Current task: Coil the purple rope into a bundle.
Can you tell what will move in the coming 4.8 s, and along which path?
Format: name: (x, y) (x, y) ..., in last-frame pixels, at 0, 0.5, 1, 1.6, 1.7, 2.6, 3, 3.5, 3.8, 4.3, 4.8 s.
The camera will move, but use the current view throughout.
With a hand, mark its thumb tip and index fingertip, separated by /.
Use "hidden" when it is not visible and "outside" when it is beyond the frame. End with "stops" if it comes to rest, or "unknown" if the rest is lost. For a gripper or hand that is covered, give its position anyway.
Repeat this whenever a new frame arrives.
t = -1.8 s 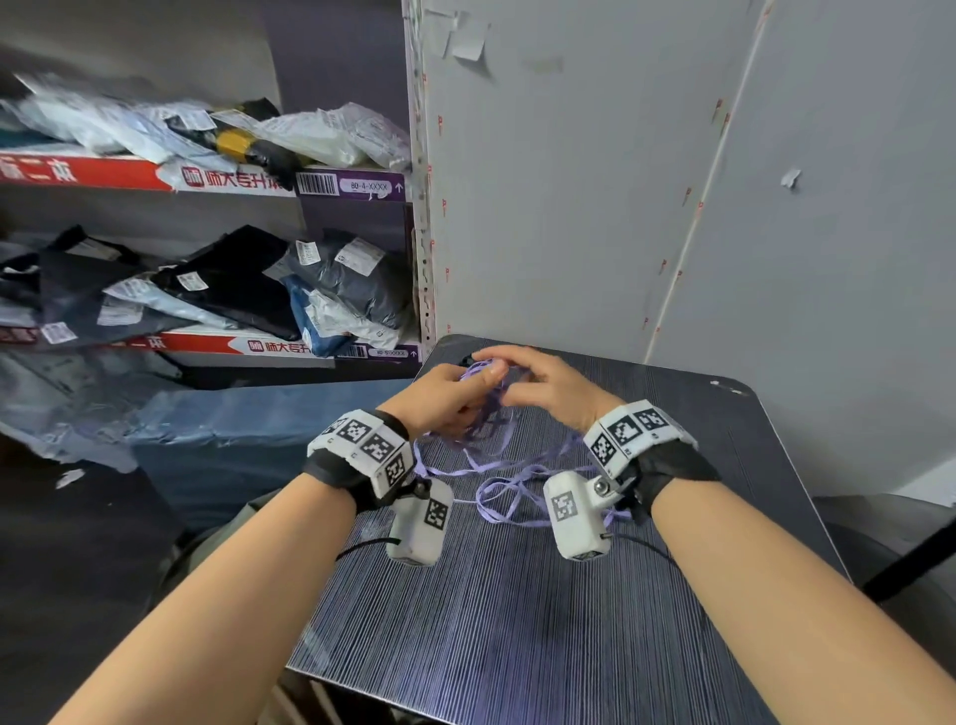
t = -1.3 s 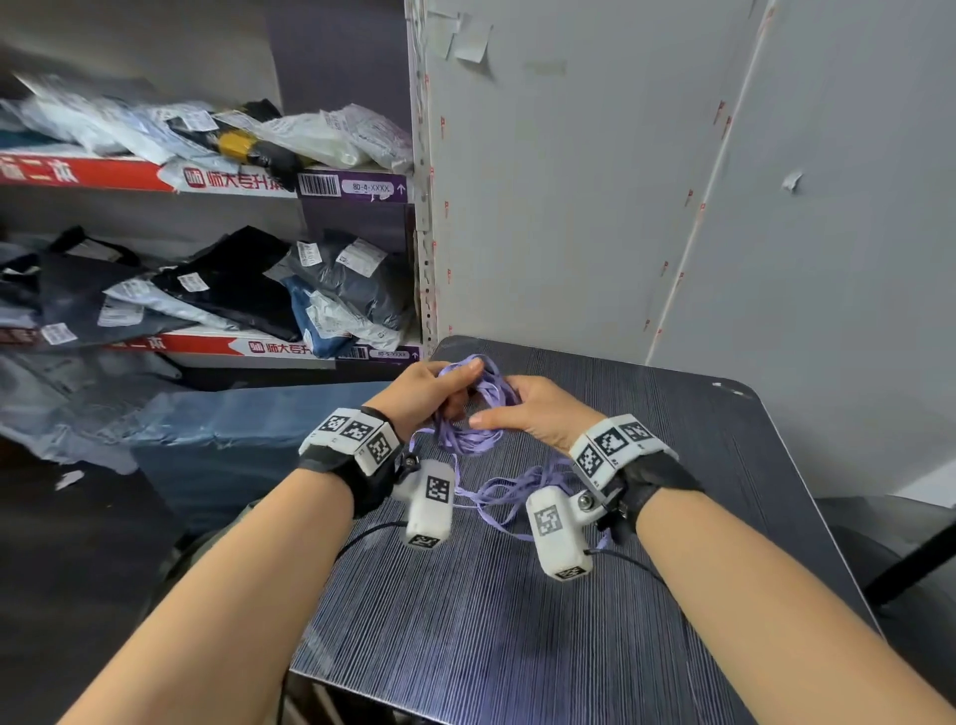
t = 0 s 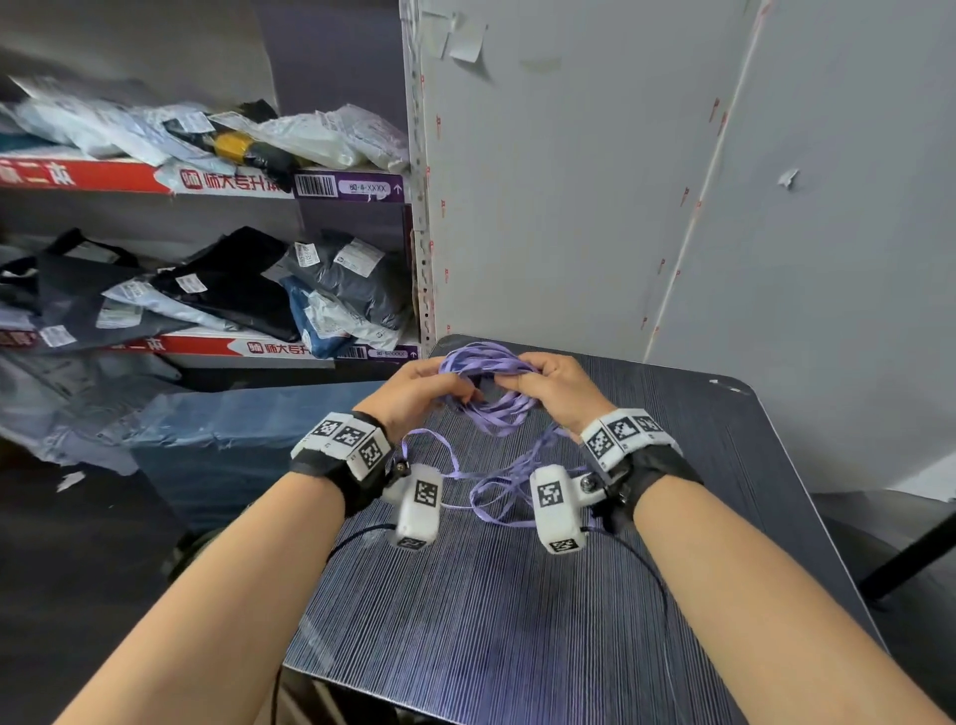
purple rope: (488, 366) (497, 371) (502, 367) (524, 386) (522, 389) (476, 353) (480, 328) (491, 301) (501, 296) (500, 291) (524, 325)
left hand: (471, 392)/(482, 389) (503, 392)/(501, 412) (516, 379)/(500, 408) (541, 400)/(517, 418) (544, 403)/(517, 423) (464, 312)/(486, 335) (465, 289)/(484, 309) (475, 262)/(500, 283) (488, 253)/(514, 274) (485, 249)/(511, 271) (517, 279)/(533, 319)
right hand: (498, 382)/(492, 372) (509, 374)/(496, 366) (522, 371)/(502, 359) (527, 393)/(521, 405) (529, 394)/(522, 402) (585, 379)/(589, 374) (593, 339)/(583, 343) (607, 321)/(602, 328) (614, 323)/(611, 338) (625, 335)/(623, 343) (542, 359)/(530, 325)

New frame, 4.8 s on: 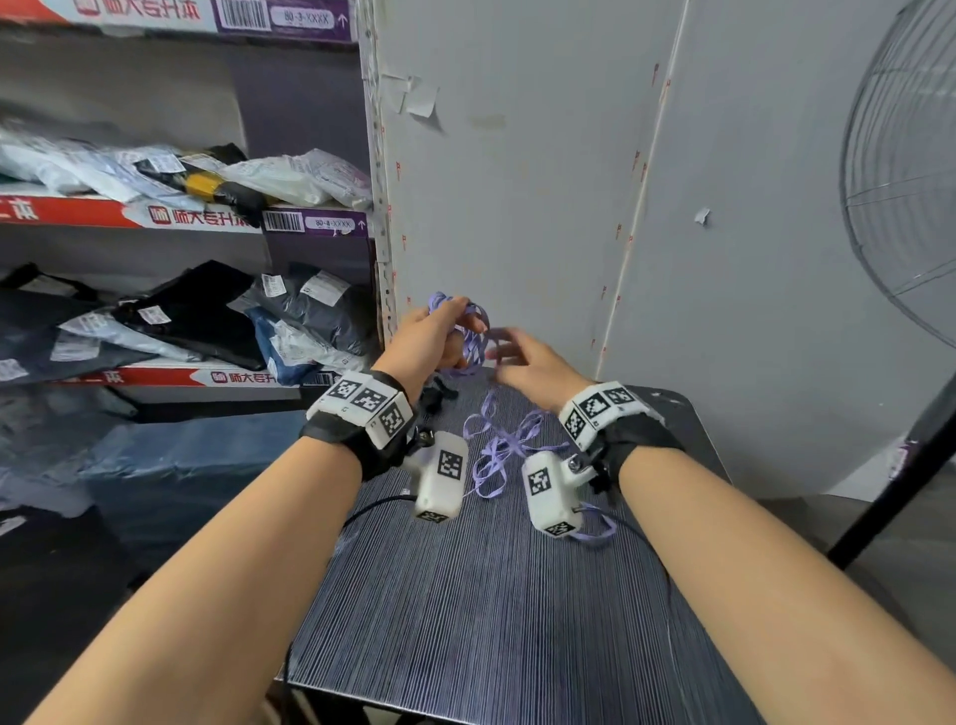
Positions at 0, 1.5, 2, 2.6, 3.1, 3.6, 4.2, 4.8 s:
purple rope: (472, 341) (413, 336) (453, 367) (454, 391) (379, 359) (431, 347) (410, 344) (391, 329)
left hand: (463, 300)/(477, 333) (446, 332)/(452, 355) (486, 383)/(479, 397) (477, 401)/(470, 422) (400, 352)/(411, 368) (452, 344)/(457, 363) (432, 337)/(442, 356) (410, 320)/(421, 334)
right hand: (490, 371)/(479, 342) (505, 436)/(471, 426) (496, 412)/(495, 389) (503, 409)/(490, 405) (568, 431)/(554, 419) (480, 401)/(464, 397) (485, 414)/(486, 374) (530, 453)/(529, 444)

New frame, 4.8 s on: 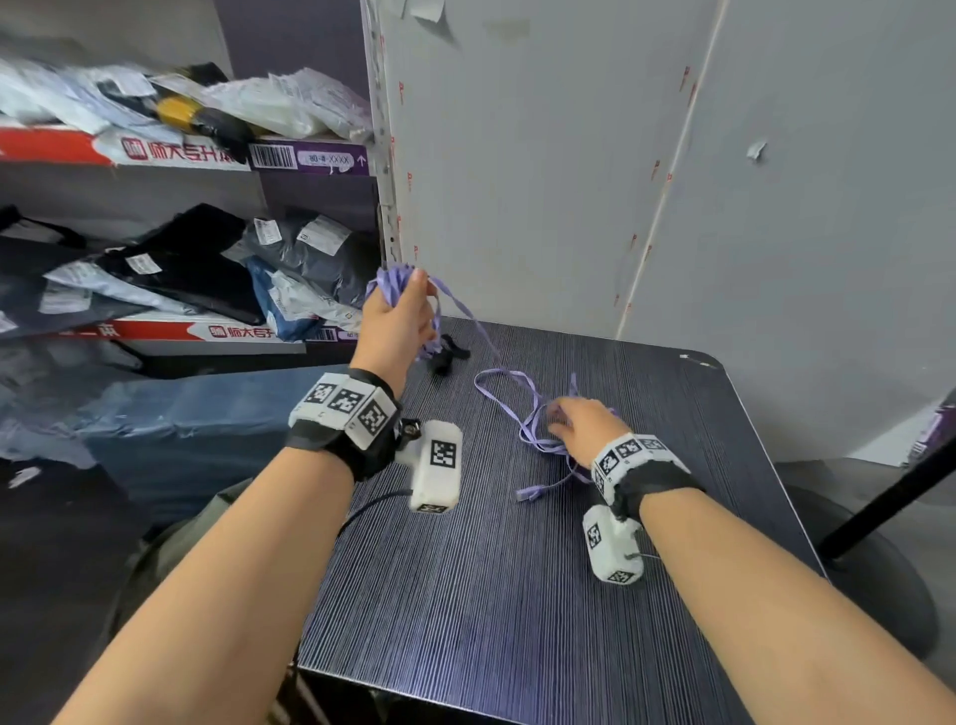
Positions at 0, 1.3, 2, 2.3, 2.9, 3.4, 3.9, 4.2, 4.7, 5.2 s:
purple rope: (396, 283) (442, 325) (419, 332) (430, 338) (429, 368) (412, 425) (411, 437) (407, 434) (398, 435) (390, 432)
left hand: (418, 273)/(431, 290) (419, 279)/(413, 311) (478, 326)/(462, 346) (490, 336)/(470, 356) (470, 374)/(465, 393) (470, 437)/(429, 456) (442, 446)/(445, 460) (432, 443)/(435, 453) (422, 443)/(426, 451) (417, 445)/(419, 452)
right hand: (551, 422)/(549, 411) (503, 426)/(494, 416) (479, 448)/(483, 435) (468, 430)/(483, 427) (460, 419)/(487, 409) (459, 443)/(471, 420) (475, 438)/(481, 436) (472, 445)/(482, 448) (484, 441)/(522, 475) (543, 453)/(551, 447)

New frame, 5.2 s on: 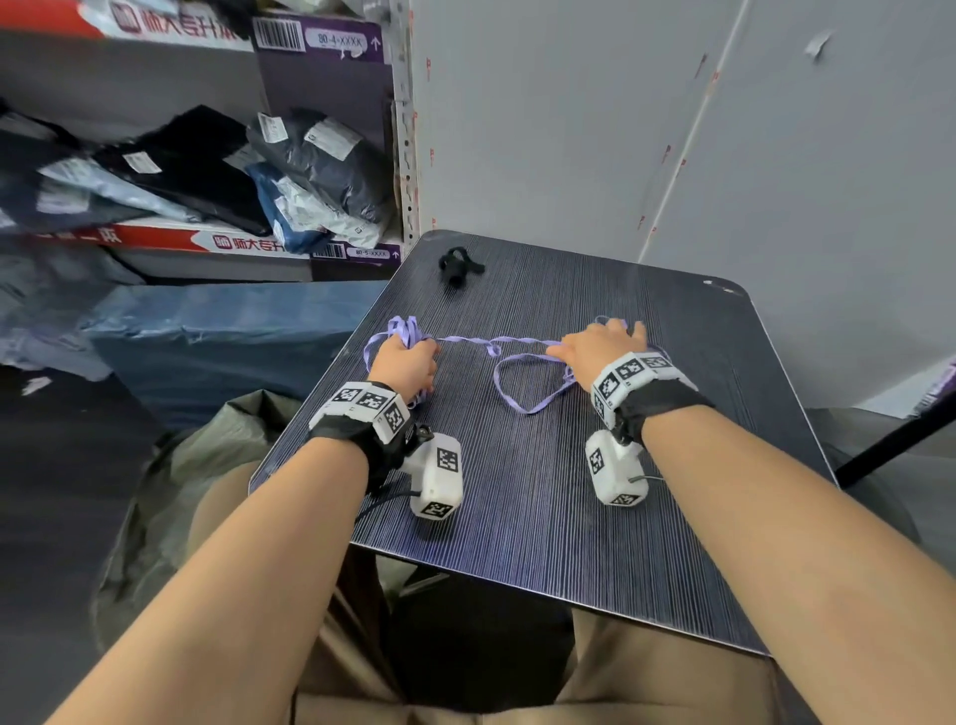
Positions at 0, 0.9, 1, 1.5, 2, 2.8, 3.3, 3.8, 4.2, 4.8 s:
purple rope: (403, 330) (410, 334) (409, 335) (413, 336) (405, 274) (397, 219) (418, 222) (398, 227) (335, 246) (397, 246)
left hand: (430, 345)/(433, 351) (433, 346)/(435, 357) (435, 348)/(437, 357) (438, 346)/(442, 358) (426, 280)/(431, 295) (422, 224)/(428, 241) (447, 228)/(454, 241) (423, 222)/(435, 239) (364, 236)/(369, 253) (429, 250)/(435, 263)
right hand: (559, 359)/(566, 356) (458, 353)/(463, 360) (473, 356)/(466, 358) (512, 331)/(492, 321) (515, 303)/(502, 282) (570, 257)/(537, 259) (513, 278)/(518, 249) (527, 303)/(513, 291) (629, 315)/(614, 313) (546, 294)/(543, 261)

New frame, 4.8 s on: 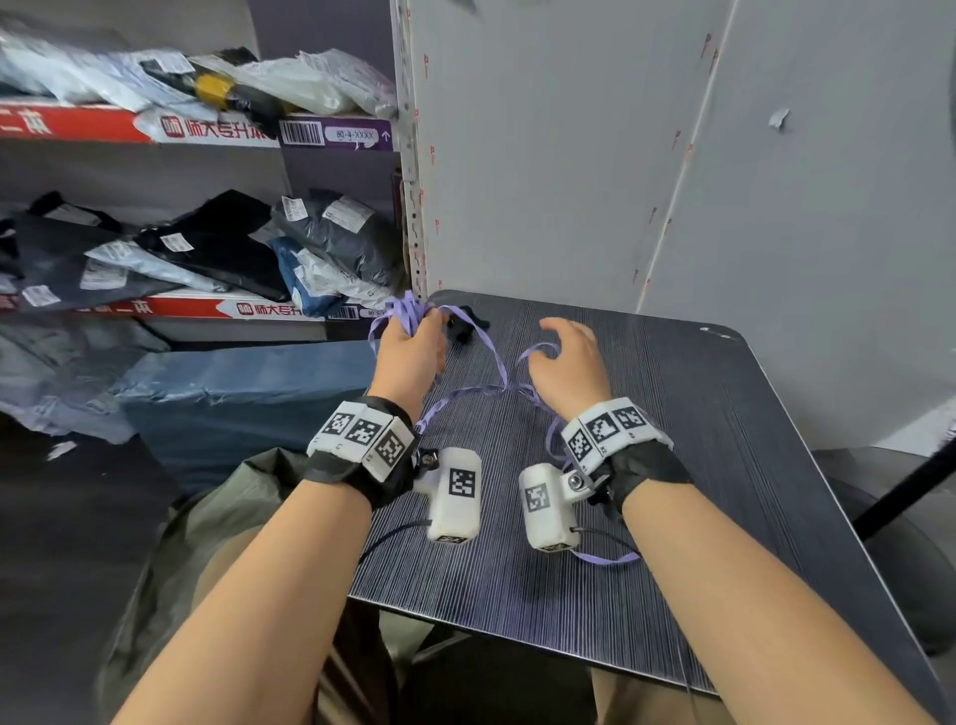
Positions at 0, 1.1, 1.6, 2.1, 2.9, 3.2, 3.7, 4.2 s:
purple rope: (406, 312) (346, 322) (408, 310) (446, 339) (397, 307) (422, 330) (410, 371) (414, 380)
left hand: (435, 314)/(441, 326) (371, 319)/(378, 330) (438, 303)/(449, 320) (475, 339)/(437, 361) (435, 291)/(437, 320) (468, 344)/(452, 345) (450, 383)/(437, 399) (473, 403)/(433, 417)
right hand: (545, 349)/(541, 319) (559, 414)/(557, 382) (499, 403)/(503, 393) (550, 322)/(542, 321) (455, 393)/(465, 386) (463, 403)/(475, 394) (504, 380)/(514, 410) (563, 360)/(568, 370)

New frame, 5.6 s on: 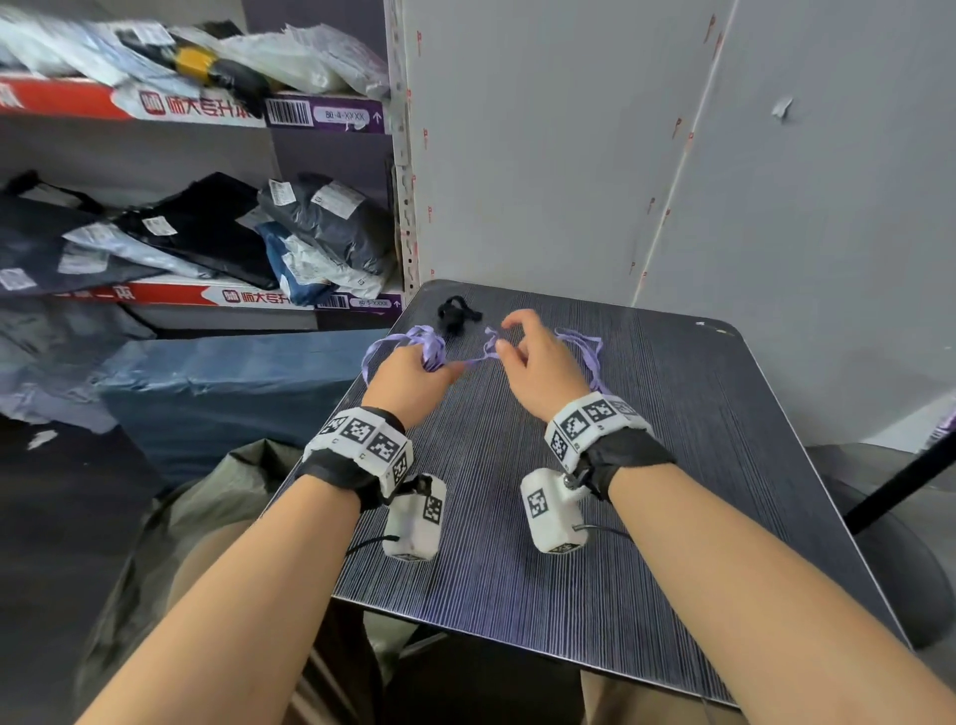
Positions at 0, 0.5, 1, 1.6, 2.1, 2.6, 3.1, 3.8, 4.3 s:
purple rope: (420, 345) (413, 331) (421, 241) outside outside outside outside outside outside
left hand: (460, 364)/(436, 387) (445, 349)/(425, 368) (462, 267)/(426, 280) outside outside outside outside outside outside
right hand: (502, 339)/(501, 328) (525, 354)/(522, 364) (562, 295)/(545, 286) (443, 29)/(476, 19) outside outside outside outside outside

